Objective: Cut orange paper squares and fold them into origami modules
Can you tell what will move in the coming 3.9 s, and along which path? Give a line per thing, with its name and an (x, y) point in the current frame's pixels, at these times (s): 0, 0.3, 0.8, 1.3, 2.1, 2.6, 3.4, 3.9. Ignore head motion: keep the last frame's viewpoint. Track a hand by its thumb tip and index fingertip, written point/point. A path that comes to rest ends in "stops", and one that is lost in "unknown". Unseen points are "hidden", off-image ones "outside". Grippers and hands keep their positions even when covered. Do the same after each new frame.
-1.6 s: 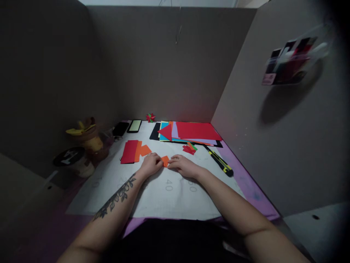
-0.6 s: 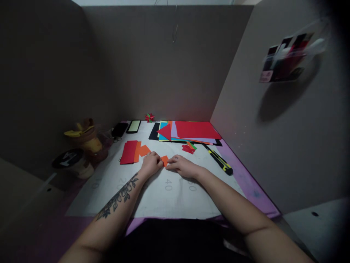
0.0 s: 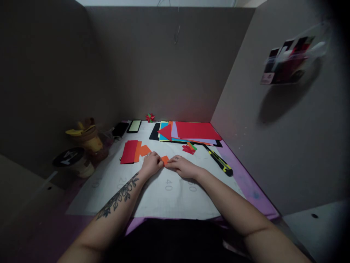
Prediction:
small folded orange paper square: (165, 161) (165, 162) (164, 161) (164, 161) (162, 161) (170, 166) (169, 165) (169, 162)
left hand: (162, 161)/(161, 164) (162, 161)/(161, 163) (158, 162)/(159, 161) (162, 164)/(159, 156) (157, 159)/(158, 158) (167, 163)/(167, 160) (165, 163)/(165, 161) (163, 159)/(163, 157)
right hand: (172, 168)/(165, 168) (172, 169)/(165, 169) (171, 169)/(165, 170) (171, 170)/(165, 170) (172, 170)/(165, 166) (172, 163)/(169, 155) (170, 162)/(167, 157) (172, 162)/(167, 160)

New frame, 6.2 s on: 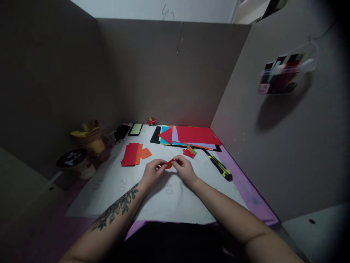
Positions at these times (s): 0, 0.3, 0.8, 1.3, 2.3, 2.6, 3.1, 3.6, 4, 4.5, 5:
left hand: (166, 165)/(168, 165) (167, 166)/(169, 166) (168, 168)/(168, 169) (168, 167)/(168, 169) (162, 159)/(161, 164) (166, 164)/(166, 168) (166, 166)/(165, 170) (163, 166)/(163, 168) (165, 167)/(164, 170) (162, 168)/(168, 157) (161, 166)/(166, 160)
right hand: (172, 162)/(173, 163) (172, 162)/(172, 163) (172, 163)/(171, 163) (170, 166)/(170, 169) (169, 166)/(169, 169) (168, 166)/(168, 169) (167, 166)/(168, 168) (166, 168)/(166, 167) (168, 166)/(169, 168) (168, 169)/(165, 169) (167, 166)/(166, 167)

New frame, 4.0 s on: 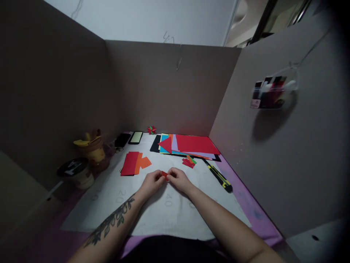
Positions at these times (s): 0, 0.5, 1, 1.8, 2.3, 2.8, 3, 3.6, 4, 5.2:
small folded orange paper square: (165, 175) (167, 176) (167, 174) (167, 169) (167, 170) (165, 170) (167, 174) (168, 174) (169, 175) (167, 170)
left hand: (165, 177)/(164, 180) (162, 178)/(168, 167) (161, 176)/(166, 170) (162, 171)/(166, 165) (163, 173)/(165, 168) (160, 171)/(161, 170) (162, 173)/(163, 173) (166, 177)/(165, 169) (164, 177)/(167, 174) (164, 173)/(165, 171)
right hand: (168, 176)/(169, 178) (168, 179)/(165, 179) (167, 176)/(166, 177) (170, 171)/(171, 173) (169, 171)/(171, 173) (170, 174)/(168, 163) (169, 175)/(166, 168) stops

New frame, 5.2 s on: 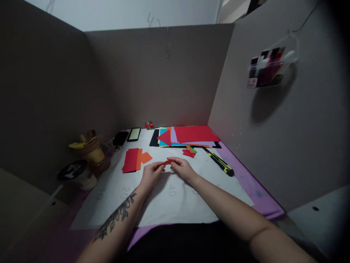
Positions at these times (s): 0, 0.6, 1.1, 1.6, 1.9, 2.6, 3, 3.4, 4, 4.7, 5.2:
right hand: (171, 163)/(167, 159) (173, 164)/(169, 162) (173, 165)/(168, 164) (171, 166)/(166, 167) (172, 168)/(166, 168) (171, 169)/(165, 167) (167, 174)/(164, 164) (167, 173)/(164, 165) (168, 171)/(165, 165) (168, 170)/(166, 163) (167, 172)/(164, 165)

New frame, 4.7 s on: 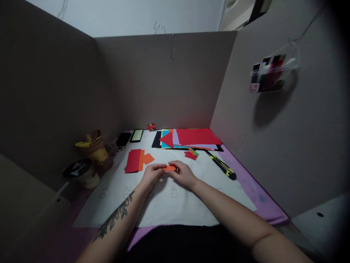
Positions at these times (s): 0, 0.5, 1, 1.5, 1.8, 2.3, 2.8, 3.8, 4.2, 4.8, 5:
left hand: (164, 171)/(166, 166) (164, 170)/(165, 167) (170, 174)/(170, 171) (170, 172)/(168, 176) (167, 168)/(167, 172) (164, 173)/(167, 175) (163, 182)/(170, 182) (165, 184)/(170, 185) (167, 182)/(170, 182) (166, 183)/(169, 185) (166, 183)/(169, 185)
right hand: (171, 171)/(168, 164) (169, 173)/(167, 166) (171, 169)/(171, 168) (175, 164)/(175, 161) (175, 170)/(170, 167) (170, 174)/(169, 176) (171, 173)/(171, 174) (168, 169)/(169, 170) stops

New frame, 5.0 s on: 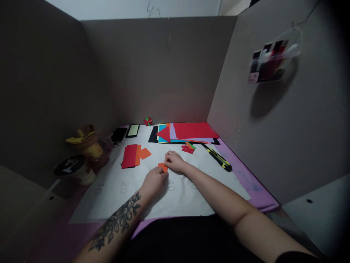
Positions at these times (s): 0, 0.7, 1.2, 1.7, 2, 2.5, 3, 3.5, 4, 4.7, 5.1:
left hand: (163, 177)/(166, 178) (166, 178)/(169, 177) (166, 179)/(168, 179) (165, 180)/(168, 177) (166, 182)/(167, 180) (163, 181)/(164, 181) (157, 169)/(161, 167) (164, 168)/(166, 167) (162, 169)/(163, 169) (164, 166)/(163, 167) (164, 166)/(162, 168)
right hand: (165, 163)/(166, 164) (164, 163)/(165, 163) (171, 166)/(166, 167) (173, 165)/(166, 165) (173, 171)/(167, 173) (172, 172)/(166, 172) (174, 172)/(166, 172) (174, 172)/(166, 172) (173, 174)/(166, 175) stops

